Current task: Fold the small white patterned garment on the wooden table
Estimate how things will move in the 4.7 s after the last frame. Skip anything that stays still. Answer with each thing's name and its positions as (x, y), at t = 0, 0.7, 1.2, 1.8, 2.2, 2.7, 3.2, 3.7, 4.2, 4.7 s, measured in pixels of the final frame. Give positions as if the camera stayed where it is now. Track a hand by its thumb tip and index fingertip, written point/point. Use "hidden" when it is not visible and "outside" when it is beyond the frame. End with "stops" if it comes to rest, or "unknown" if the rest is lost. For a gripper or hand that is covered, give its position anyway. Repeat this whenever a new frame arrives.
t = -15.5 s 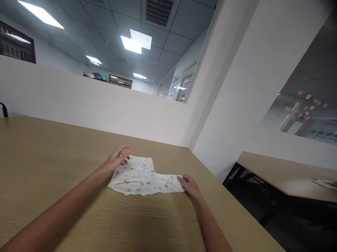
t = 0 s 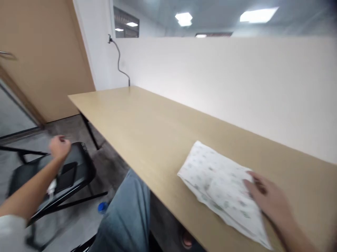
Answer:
small white patterned garment: (224, 188) (204, 175) (208, 178) (215, 179) (222, 191) (213, 192) (236, 177) (223, 181) (223, 181) (230, 178)
left hand: (67, 139)/(64, 138) (193, 147)/(194, 144) (199, 149)/(202, 147) (206, 146)/(205, 138) (208, 146)/(206, 154) (197, 172)/(201, 167) (204, 169)/(202, 166) (207, 176)/(207, 180) (215, 177)/(205, 178) (225, 180)/(227, 181)

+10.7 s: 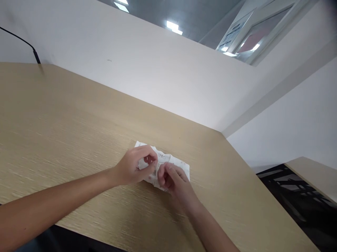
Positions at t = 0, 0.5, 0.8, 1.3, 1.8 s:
left hand: (155, 163)/(155, 165) (149, 162)/(149, 166) (150, 163)/(148, 167) (149, 164)/(145, 167) (151, 180)/(156, 164)
right hand: (165, 162)/(161, 177) (168, 167)/(162, 164) (164, 166)/(161, 166) (163, 168)/(159, 167) (155, 177)/(154, 165)

